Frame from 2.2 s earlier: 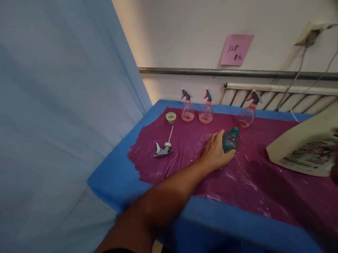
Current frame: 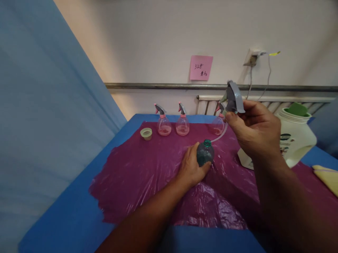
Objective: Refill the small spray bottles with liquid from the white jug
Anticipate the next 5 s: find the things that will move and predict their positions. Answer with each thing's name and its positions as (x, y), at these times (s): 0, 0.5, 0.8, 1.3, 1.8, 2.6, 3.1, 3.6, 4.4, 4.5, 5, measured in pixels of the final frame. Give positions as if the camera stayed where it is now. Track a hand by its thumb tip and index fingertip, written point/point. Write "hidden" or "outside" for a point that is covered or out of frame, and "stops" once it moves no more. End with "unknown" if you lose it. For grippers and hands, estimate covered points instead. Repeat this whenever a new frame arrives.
grey spray head with tube: (233, 99) (218, 108) (207, 127) (209, 132) (208, 134) (211, 134) stops
right hand: (224, 114)/(230, 105) (212, 121)/(216, 114) (204, 137)/(206, 131) (208, 142)/(207, 137) (207, 143)/(206, 138) (202, 143)/(208, 140) (211, 142)/(211, 140) (205, 143)/(212, 140) (209, 143)/(206, 139) stops

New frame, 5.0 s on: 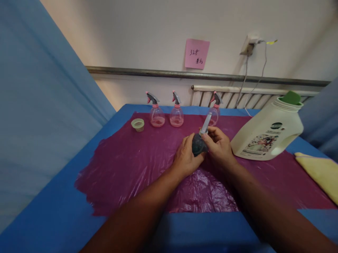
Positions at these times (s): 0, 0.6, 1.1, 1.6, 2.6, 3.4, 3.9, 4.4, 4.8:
teal spray bottle: (199, 145) (199, 145) (199, 146) (194, 119) (191, 115) stops
grey spray head with tube: (205, 125) (206, 125) (208, 122) (198, 101) (193, 97) stops
clear pink spray bottle: (214, 116) (214, 116) (214, 116) (214, 116) (211, 117) (201, 142) stops
pink and grey spray head with tube: (216, 98) (216, 98) (216, 98) (216, 98) (217, 99) (208, 122) (203, 126) (208, 132) (209, 132)
left hand: (203, 153)/(196, 134) (205, 153)/(195, 133) (191, 148)/(189, 132) (193, 150)/(200, 144) (194, 150)/(200, 145) (206, 153)/(196, 134) (205, 153)/(198, 135) stops
right hand: (202, 134)/(202, 130) (200, 137)/(206, 129) (202, 130)/(206, 129) (197, 107)/(200, 109) (217, 102)/(218, 106) (206, 129)/(211, 131) (204, 135)/(204, 133) (203, 138)/(204, 131) (200, 141)/(203, 132)

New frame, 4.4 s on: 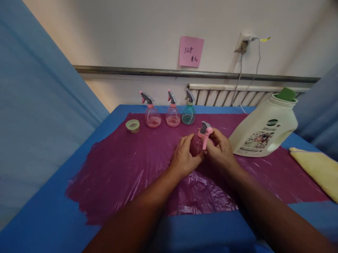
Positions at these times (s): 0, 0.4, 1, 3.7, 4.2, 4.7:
pink and grey spray head with tube: (205, 131) (206, 132) (210, 130) (132, 164) stops
white jug with green spout: (265, 126) (265, 126) (265, 126) (265, 126) (257, 127) hidden
left hand: (203, 153)/(196, 135) (202, 153)/(196, 135) (203, 153)/(196, 135) (202, 153)/(194, 133) (200, 150)/(189, 132) (201, 152)/(193, 133)
right hand: (200, 138)/(200, 131) (197, 141)/(200, 132) (201, 137)/(203, 131) (240, 151)/(239, 145) (268, 129)/(268, 133) unknown

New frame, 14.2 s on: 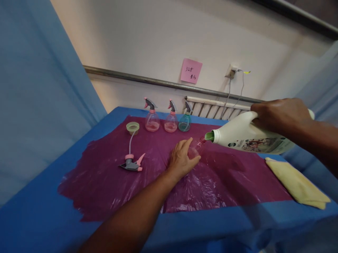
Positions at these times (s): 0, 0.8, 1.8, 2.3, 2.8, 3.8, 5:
white jug with green spout: (251, 133) (251, 133) (256, 132) (256, 132) (244, 140) (246, 138) (242, 142)
left hand: (197, 157)/(193, 139) (197, 157)/(193, 139) (196, 155)/(191, 138) (196, 155)/(191, 138) (195, 155)/(189, 139) (194, 157)/(186, 140) (196, 164)/(187, 142)
right hand: (254, 119)/(258, 118) (254, 118)/(259, 118) (254, 118)/(255, 117) (254, 118)/(255, 117) (248, 127)/(250, 126) (246, 139)/(252, 137) (123, 169)/(123, 172)

